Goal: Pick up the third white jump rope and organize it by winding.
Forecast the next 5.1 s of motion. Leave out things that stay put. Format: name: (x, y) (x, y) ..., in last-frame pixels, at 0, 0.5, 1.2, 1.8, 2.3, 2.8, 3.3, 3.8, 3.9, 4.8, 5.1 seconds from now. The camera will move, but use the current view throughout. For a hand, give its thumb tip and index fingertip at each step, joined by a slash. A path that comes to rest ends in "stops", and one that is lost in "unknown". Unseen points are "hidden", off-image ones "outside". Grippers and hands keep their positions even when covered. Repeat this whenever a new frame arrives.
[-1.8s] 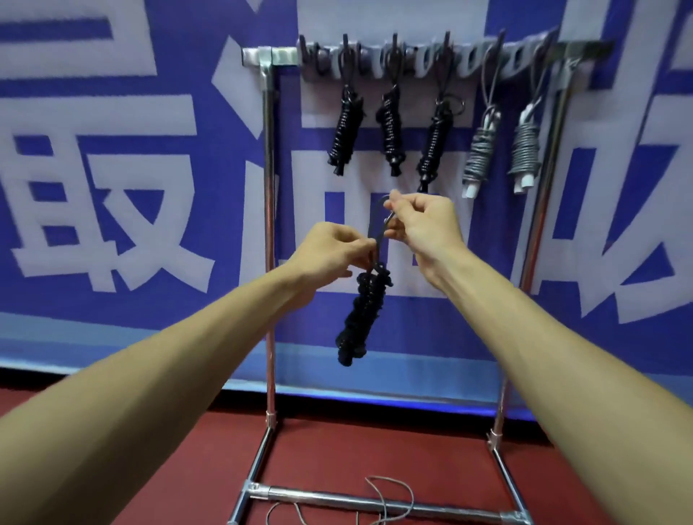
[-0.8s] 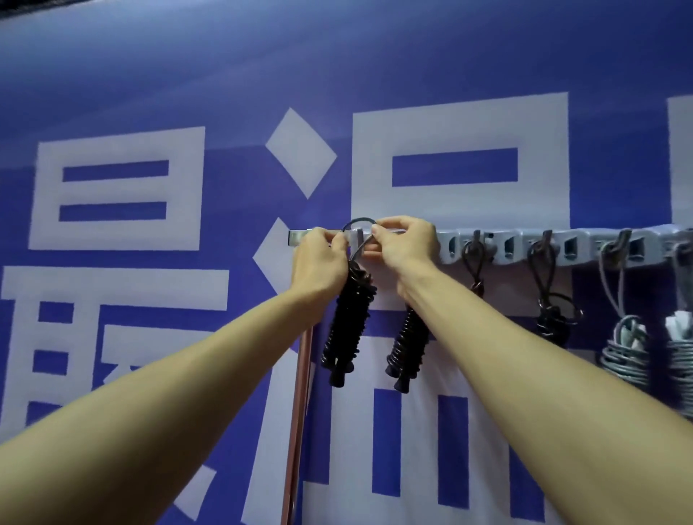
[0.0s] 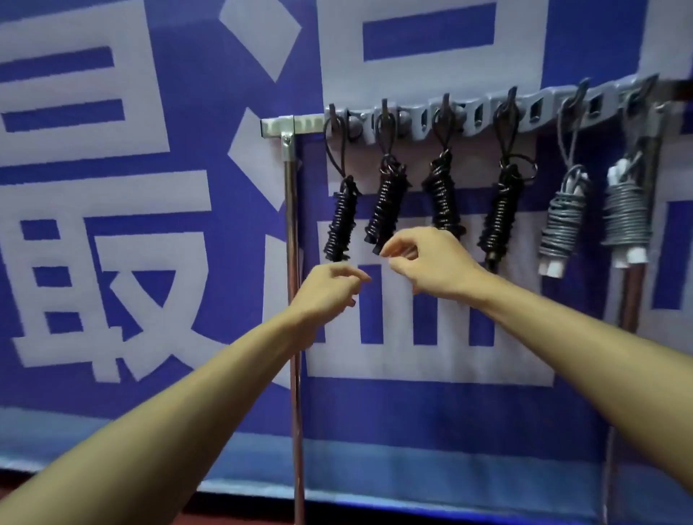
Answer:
left hand: (355, 283)/(373, 283) outside outside outside outside outside (442, 524)/outside (389, 522)/(393, 524) outside outside outside
right hand: (395, 255)/(381, 252) outside outside outside outside outside (457, 505)/(449, 495) outside outside (449, 489)/(434, 502) (453, 482)/(440, 500)

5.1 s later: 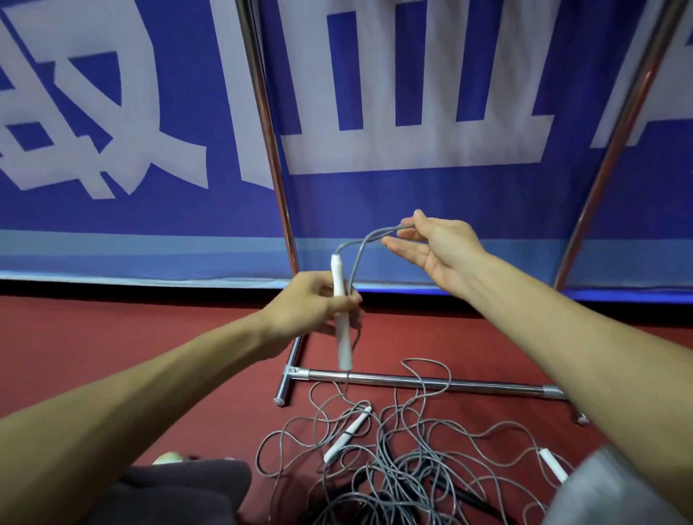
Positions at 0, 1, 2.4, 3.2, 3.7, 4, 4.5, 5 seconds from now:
white-handled jump rope with gray cord: (342, 306) (325, 293) (331, 277) (358, 305) (304, 222) (316, 273) (373, 334) (365, 274)
left hand: (356, 297)/(358, 301) (340, 280)/(344, 285) (345, 261)/(348, 259) (369, 289)/(370, 290) (302, 195)/(304, 203) (329, 257)/(337, 254) (392, 326)/(394, 332) (375, 256)/(377, 257)
right hand: (413, 212)/(400, 226) (397, 248)/(390, 247) (376, 297)/(372, 299) (416, 221)/(410, 236) (342, 325)/(339, 331) (368, 265)/(365, 259) (429, 201)/(436, 198) (397, 252)/(391, 253)

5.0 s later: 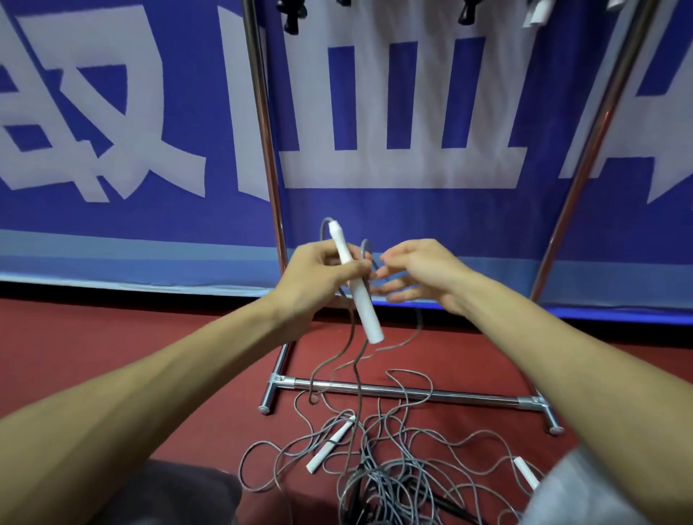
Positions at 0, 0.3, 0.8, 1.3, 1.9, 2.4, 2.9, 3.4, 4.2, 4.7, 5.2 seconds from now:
white-handled jump rope with gray cord: (356, 281) (298, 218) (303, 254) (357, 323) (307, 238) (295, 255) (361, 330) (346, 260) (317, 306) (367, 325) (323, 241)
left hand: (366, 265)/(368, 266) (298, 194)/(298, 199) (308, 232)/(311, 226) (375, 322)/(372, 321) (316, 218)/(316, 212) (301, 229)/(301, 228) (382, 319)/(389, 318) (350, 236)/(352, 234) (334, 292)/(337, 295) (381, 305)/(382, 310) (322, 213)/(326, 216)
right hand: (386, 263)/(381, 264) (342, 316)/(326, 306) (354, 267)/(350, 257) (397, 220)/(397, 218) (362, 279)/(354, 276) (366, 272)/(357, 273) (398, 209)/(395, 207) (394, 268)/(380, 263) (357, 247)/(357, 250) (427, 207)/(420, 215) (380, 324)/(355, 324)

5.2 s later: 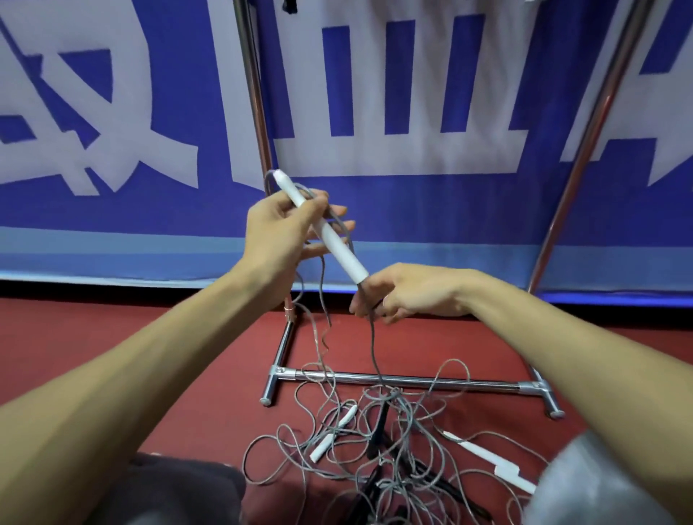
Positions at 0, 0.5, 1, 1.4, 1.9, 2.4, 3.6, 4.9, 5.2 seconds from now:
white-handled jump rope with gray cord: (323, 228) (333, 291) (375, 308) (336, 236) (325, 269) (357, 289) (333, 290) (355, 283) (360, 283)
left hand: (320, 199)/(325, 201) (347, 272)/(352, 269) (393, 296)/(390, 300) (343, 210)/(343, 216) (336, 247)/(336, 246) (370, 268)/(376, 263) (345, 267)/(341, 282) (344, 294)/(330, 293) (382, 288)/(358, 290)
right hand: (382, 312)/(357, 313) (383, 226)/(371, 226) (418, 205)/(410, 206) (382, 306)/(356, 300) (374, 244)/(373, 242) (396, 213)/(389, 230) (367, 252)/(367, 251) (375, 258)/(378, 278) (389, 225)/(397, 247)

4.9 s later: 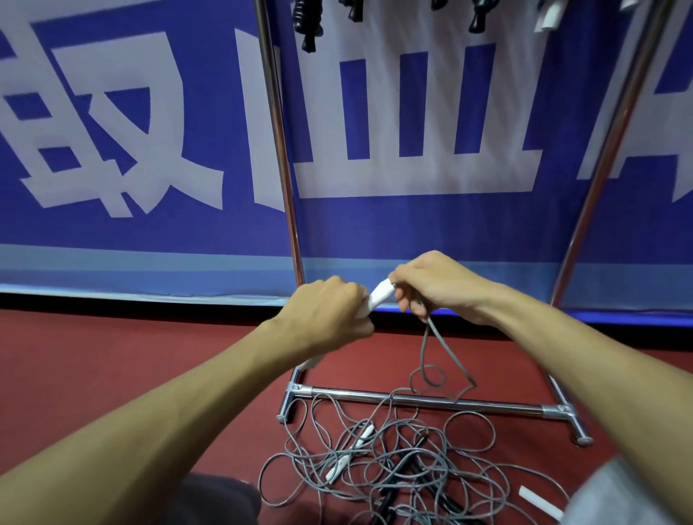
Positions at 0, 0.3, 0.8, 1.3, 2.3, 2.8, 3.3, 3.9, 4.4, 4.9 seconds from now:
white-handled jump rope with gray cord: (371, 302) (377, 302) (386, 261) (332, 218) (362, 300) (409, 254) (342, 251) (397, 315) (407, 293) (370, 239)
left hand: (361, 313)/(347, 312) (398, 307)/(375, 309) (389, 269)/(369, 292) (344, 235)/(334, 252) (357, 273)/(323, 315) (379, 251)/(374, 276) (314, 254)/(321, 260) (392, 288)/(359, 317) (393, 308)/(386, 290) (350, 261)/(364, 236)
right hand: (391, 278)/(395, 298) (404, 246)/(413, 267) (427, 213)/(420, 242) (358, 304)/(367, 309) (393, 253)/(390, 260) (429, 247)/(418, 243) (361, 339)/(355, 321) (401, 274)/(396, 284) (417, 260)/(420, 275) (387, 283)/(382, 298)

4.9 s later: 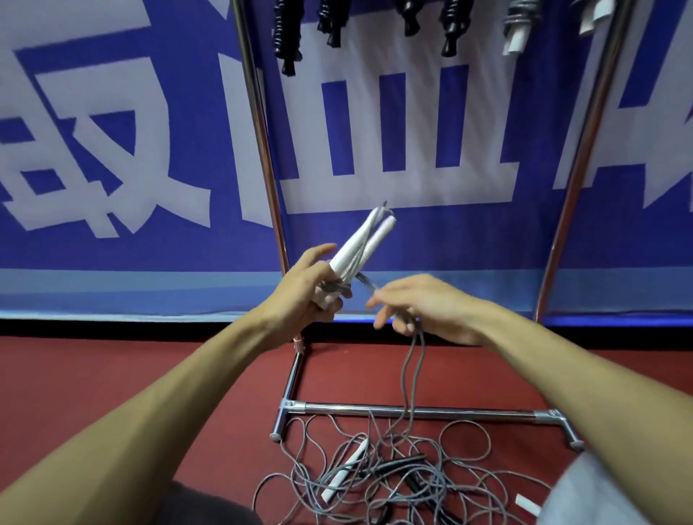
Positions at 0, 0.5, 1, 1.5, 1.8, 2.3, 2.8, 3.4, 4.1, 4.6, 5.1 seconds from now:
white-handled jump rope with gray cord: (355, 254) (358, 311) (381, 328) (395, 336) (392, 340) (406, 316) (352, 267) (359, 321) (420, 347) (377, 279) (358, 286)
left hand: (336, 277)/(349, 252) (340, 322)/(339, 316) (357, 340)/(363, 337) (392, 359)/(379, 346) (385, 361)/(374, 346) (398, 335)/(388, 343) (343, 286)/(352, 271) (353, 334)/(351, 311) (418, 377)/(410, 348) (378, 290)/(381, 288) (358, 298)/(352, 286)
right hand: (373, 297)/(368, 312) (383, 343)/(381, 341) (399, 305)/(379, 302) (381, 299)/(398, 290) (384, 300)/(407, 304) (396, 280)/(421, 293) (380, 317)/(388, 339) (399, 327)/(385, 342) (400, 295)/(422, 308) (399, 284)/(399, 302) (399, 323)/(407, 326)

